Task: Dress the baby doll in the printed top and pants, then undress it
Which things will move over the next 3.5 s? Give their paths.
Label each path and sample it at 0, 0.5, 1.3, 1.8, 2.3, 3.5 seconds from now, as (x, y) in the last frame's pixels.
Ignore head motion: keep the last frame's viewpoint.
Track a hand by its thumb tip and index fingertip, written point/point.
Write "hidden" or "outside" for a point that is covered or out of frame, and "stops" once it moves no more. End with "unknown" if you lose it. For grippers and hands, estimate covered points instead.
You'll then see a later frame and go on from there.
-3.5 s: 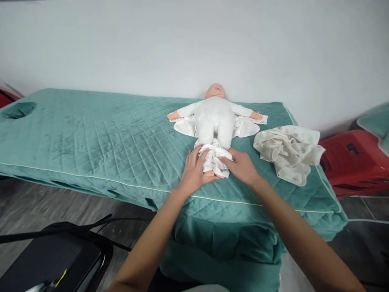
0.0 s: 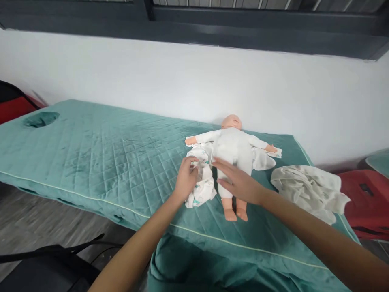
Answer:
baby doll with white cloth body: (233, 151) (232, 149) (173, 138) (166, 137) (158, 136) (158, 136)
white baby pants with teal print: (201, 183) (197, 184) (197, 184) (197, 184) (203, 186) (214, 244)
white baby top with teal print: (260, 161) (260, 161) (260, 161) (260, 161) (231, 155) (214, 220)
left hand: (197, 168)/(199, 162) (228, 148)/(228, 154) (156, 132)/(165, 140) unknown

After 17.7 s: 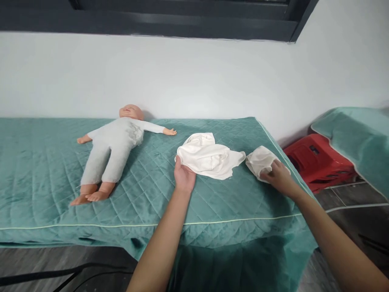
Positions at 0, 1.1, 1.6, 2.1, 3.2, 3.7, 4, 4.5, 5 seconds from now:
cream long-sleeved baby top: (208, 157) (210, 158) (207, 160) (180, 196) (215, 162) (216, 181) (209, 172) (208, 167) (209, 155)
cream baby pants: hidden (274, 162) (282, 167) (288, 172) stops
left hand: (178, 154)/(186, 146) (180, 154)/(187, 146) (188, 150)/(188, 148) (171, 125)/(175, 144) (159, 143)/(167, 134) (173, 152)/(167, 151) (187, 158)/(186, 155) (199, 154)/(193, 143) (201, 141)/(195, 133)

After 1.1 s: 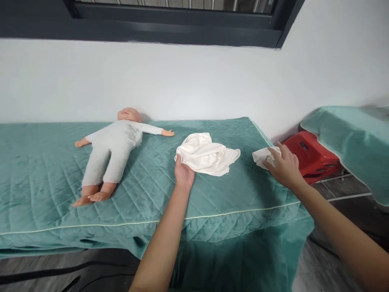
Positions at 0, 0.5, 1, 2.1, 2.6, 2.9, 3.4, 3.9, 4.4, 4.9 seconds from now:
cream long-sleeved baby top: (207, 156) (204, 157) (181, 189) (211, 158) (213, 177) (206, 169) (205, 165) (205, 154) stops
cream baby pants: (266, 158) (273, 162) (279, 166) stops
left hand: (179, 153)/(184, 145) (186, 149)/(186, 147) (172, 124)/(176, 139) (161, 141)/(167, 133) (173, 151)/(166, 151) (185, 157)/(184, 154) (197, 153)/(190, 143) (198, 141)/(191, 133) (197, 142)/(191, 136) (198, 142)/(192, 137)
right hand: (265, 161)/(267, 150) (254, 158)/(254, 147) (206, 147)/(196, 142) (259, 134)/(245, 130) (256, 144)/(249, 139) (224, 151)/(220, 143) (212, 152)/(219, 142) (211, 142)/(217, 133) stops

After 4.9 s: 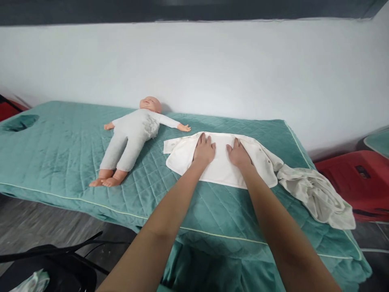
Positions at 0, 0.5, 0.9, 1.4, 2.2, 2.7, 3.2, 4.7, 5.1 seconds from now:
left hand: (214, 143)/(209, 136) (216, 151)/(209, 142) (216, 154)/(207, 145) (214, 156)/(203, 147) (196, 174)/(194, 177) (166, 143)/(165, 143) (164, 141)/(163, 138) stops
right hand: (229, 145)/(237, 138) (228, 150)/(237, 143) (228, 155)/(237, 147) (227, 164)/(235, 154) (216, 185)/(216, 168) (201, 151)/(203, 142) (193, 164)/(193, 151) (267, 140)/(267, 138) (249, 145)/(249, 142)

